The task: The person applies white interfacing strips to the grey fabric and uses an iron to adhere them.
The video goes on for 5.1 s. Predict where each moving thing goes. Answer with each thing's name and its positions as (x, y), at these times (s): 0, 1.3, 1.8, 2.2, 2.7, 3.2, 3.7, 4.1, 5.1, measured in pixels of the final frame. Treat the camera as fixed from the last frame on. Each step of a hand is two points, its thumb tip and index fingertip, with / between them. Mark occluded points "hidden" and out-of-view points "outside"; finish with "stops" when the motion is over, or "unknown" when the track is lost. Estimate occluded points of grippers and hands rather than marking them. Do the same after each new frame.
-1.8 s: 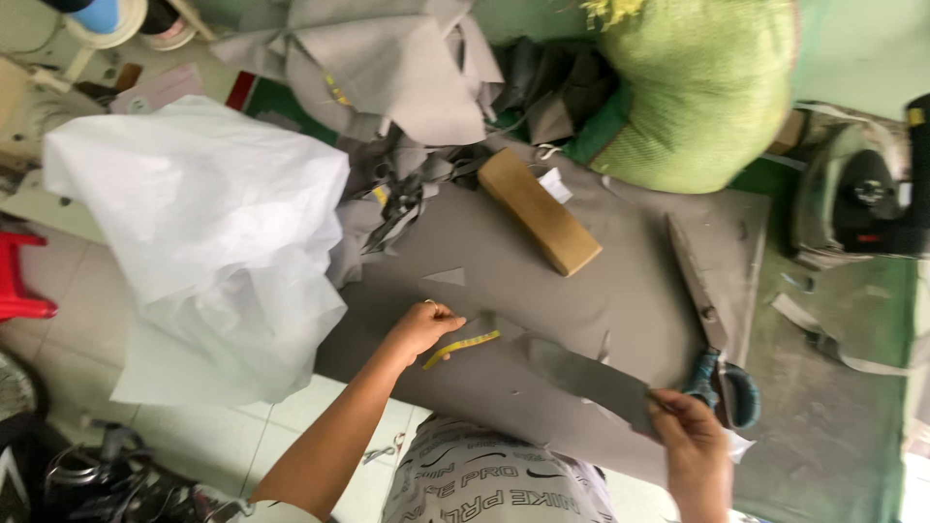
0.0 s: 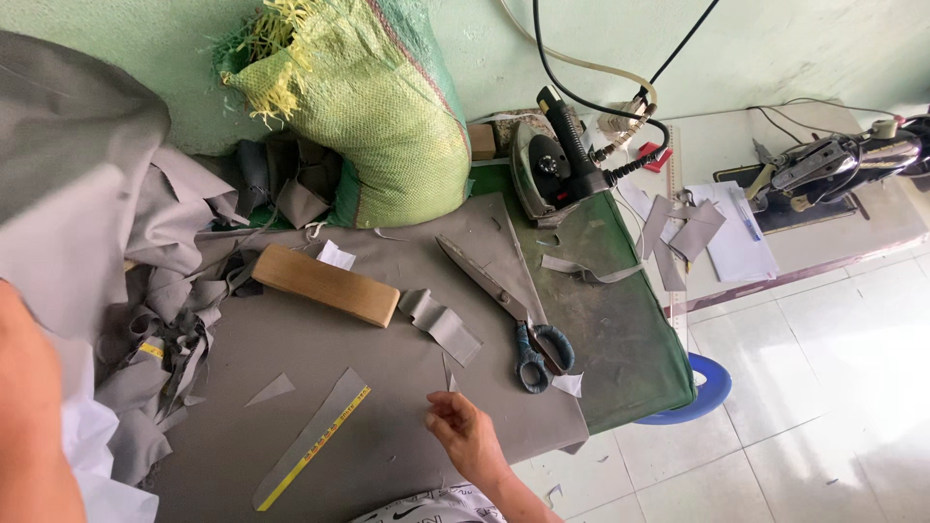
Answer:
grey strip with yellow edge: (312, 439) (312, 439) (312, 439) (312, 439) (290, 468) (352, 442) (351, 443) (351, 443) (392, 428)
grey strip with pink and orange edge: hidden (335, 393) (335, 393) (334, 381) (339, 374) (464, 358) (412, 444) (403, 442) (411, 448)
curved grey fabric offcut: hidden (395, 310) (357, 245) (308, 284) stops
grey fabric offcut: hidden (301, 397) (308, 369) (180, 453) (196, 435) stops
right hand: (429, 426)/(428, 409) (442, 291)/(442, 282) (382, 255)/(378, 238) (384, 387)/(397, 367) (386, 409)/(403, 389) (490, 368)/(487, 354) (434, 419)/(431, 416) (444, 411)/(449, 409) (453, 430)/(447, 404)

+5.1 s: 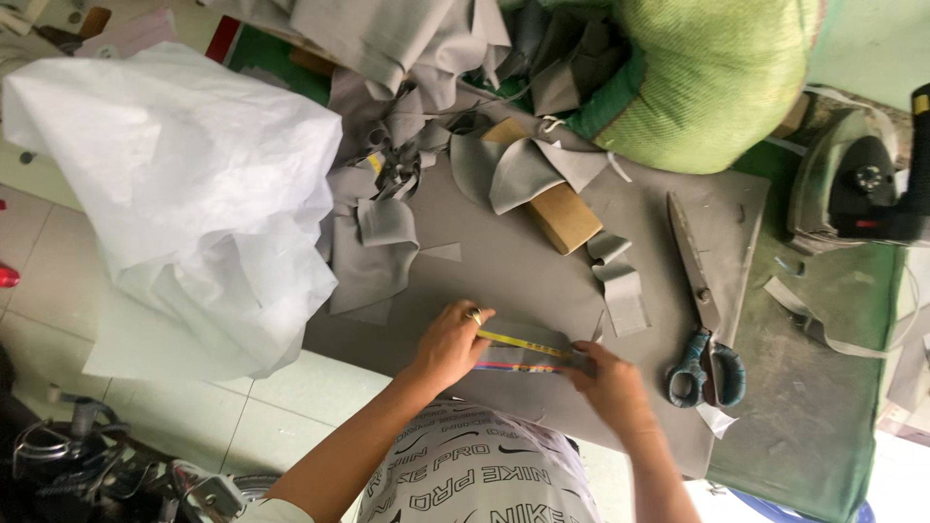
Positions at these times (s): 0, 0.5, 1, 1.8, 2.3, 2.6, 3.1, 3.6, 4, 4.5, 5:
plain grey fabric strip: (618, 283) (641, 279) (680, 340) (874, 432) outside outside (924, 424) (824, 248) hidden hidden hidden
grey strip with yellow edge: (523, 341) (539, 346) (562, 345) (580, 337) (755, 252) (715, 272) (715, 272) (715, 272) (720, 246) hidden hidden
grey strip with pink and orange edge: (520, 366) (538, 365) (556, 363) (567, 339) (749, 231) (718, 241) (718, 241) (718, 241) (743, 237) hidden hidden
grey fabric offcut: (373, 254) (373, 254) (373, 254) (373, 254) (373, 254) (373, 254) (373, 254) (373, 254) (373, 254) (373, 254) (382, 233)
left hand: (489, 343)/(491, 322) (501, 367)/(508, 331) (513, 355)/(520, 348) (590, 351)/(593, 351) (783, 312)/(800, 244) (670, 403)/(668, 375) (550, 408)/(555, 362) (553, 399)/(555, 353) (541, 401)/(544, 361) (526, 379)/(528, 358) (404, 266)/(402, 266)
right hand: (574, 378)/(579, 353) (613, 322)/(626, 314) (658, 380)/(665, 381) (691, 407)/(709, 451) (797, 439)/(804, 469) (775, 410)/(779, 415) (849, 410)/(848, 396) (788, 271)/(798, 235) (712, 258)/(731, 255) unknown

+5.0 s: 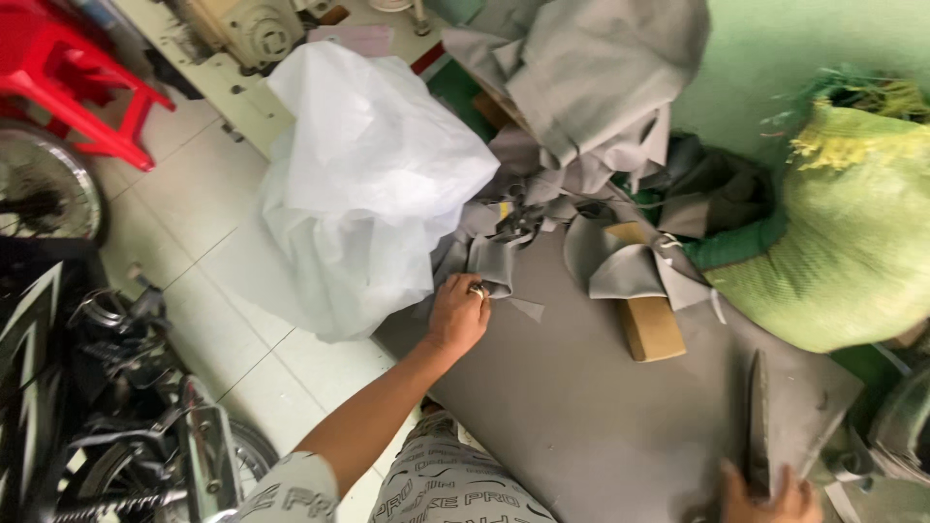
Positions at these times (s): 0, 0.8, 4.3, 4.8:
curved grey fabric offcut: (625, 267) (627, 260) hidden (777, 351)
grey fabric offcut: (480, 267) (574, 388) hidden (811, 395)
white interfacing sheet: (363, 189) (363, 189) (154, 56) (324, 82)
left hand: (486, 303)/(484, 302) (552, 374)/(545, 371) (274, 55)/outside (331, 125)/(326, 99)
right hand: (727, 469)/(787, 473) (648, 274)/(675, 265) unknown

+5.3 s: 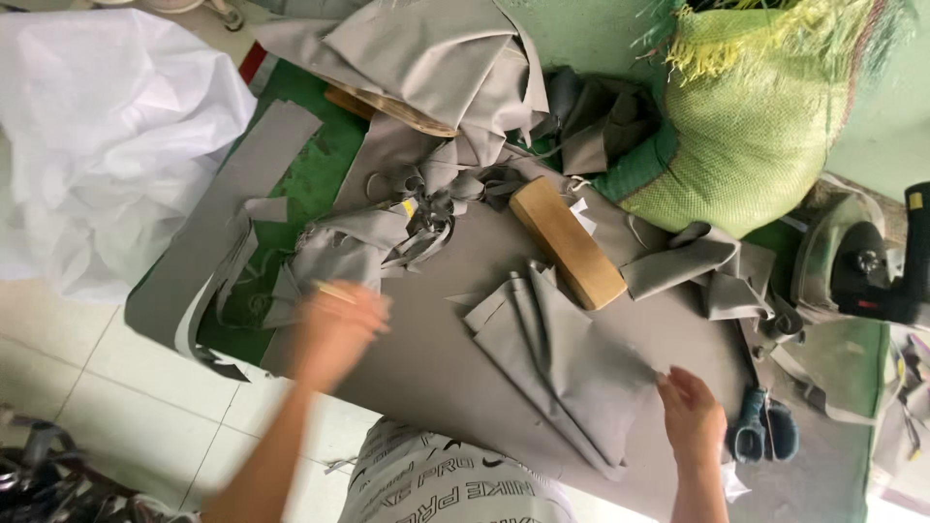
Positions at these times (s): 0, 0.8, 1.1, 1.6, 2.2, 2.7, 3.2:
bunch of grey scraps with yellow edging: (360, 244) (370, 235) (372, 170) (365, 190) (384, 177) stops
large plain grey fabric panel: (559, 363) (563, 350) (566, 357) (565, 349) (564, 338) (579, 345) (567, 375)
left hand: (355, 303)/(350, 310) (350, 262)/(334, 258) (300, 108)/(288, 93) (384, 266)/(359, 247) (428, 278)/(419, 274) (539, 392)/(528, 398) (423, 349)/(410, 332)
right hand: (661, 383)/(671, 378) (601, 367)/(626, 343) (621, 383)/(630, 378) unknown

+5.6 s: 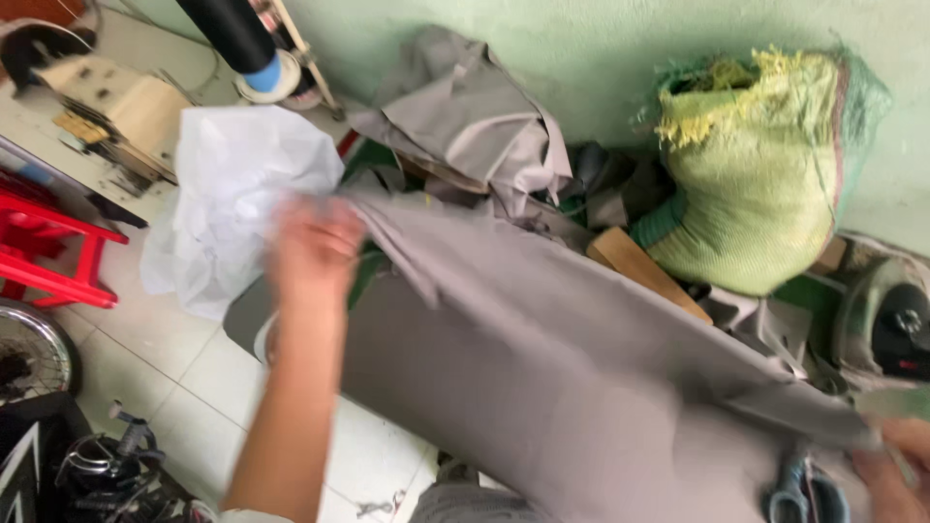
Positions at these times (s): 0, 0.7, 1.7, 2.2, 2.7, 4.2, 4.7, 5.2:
large plain grey fabric panel: (581, 327) (468, 331) (471, 327) (456, 301) stops
grey fabric panel with chalk marks: (472, 123) (472, 123) (472, 123) (472, 123) (472, 123) (478, 120) (482, 100) (642, 380)
left hand: (299, 203)/(312, 225) (311, 324)/(320, 326) (477, 348)/(478, 329) (452, 161)/(447, 151) (416, 87)/(406, 114) (491, 166)/(471, 135) (488, 62)/(485, 64) (575, 505)/outside
right hand: (856, 451)/(865, 433) (701, 443)/(715, 453) (607, 402)/(652, 375) (596, 390)/(648, 368) (601, 395)/(651, 375) unknown

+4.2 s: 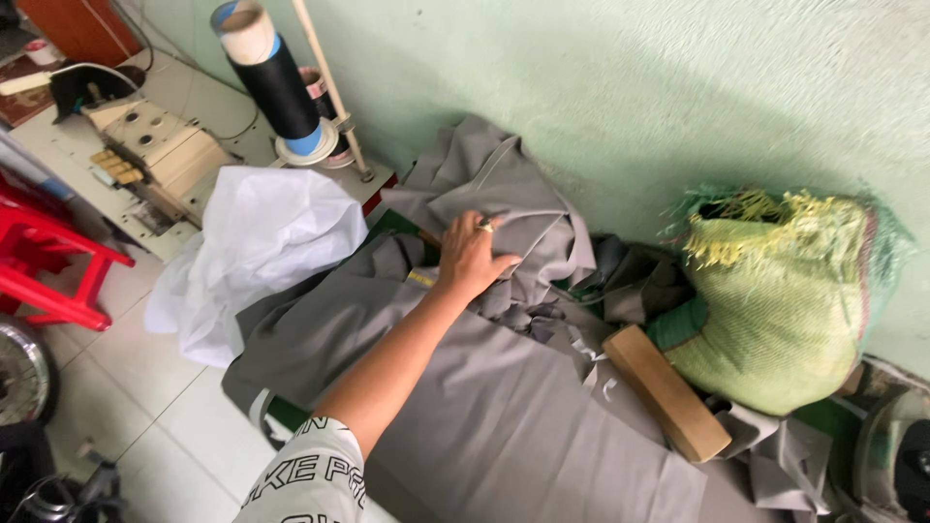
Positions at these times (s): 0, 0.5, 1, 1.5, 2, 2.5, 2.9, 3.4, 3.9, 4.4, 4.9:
grey fabric panel with chalk marks: (501, 211) (512, 202) outside outside outside (574, 376) (481, 412) (511, 443) (536, 456) (565, 427) (541, 453)
left hand: (512, 260)/(496, 230) (525, 180)/(521, 180) outside outside outside (295, 294)/(308, 283) (398, 442)/(397, 444) (499, 481)/(502, 485) (479, 397)/(482, 402) (443, 464)/(442, 466) (432, 512)/outside

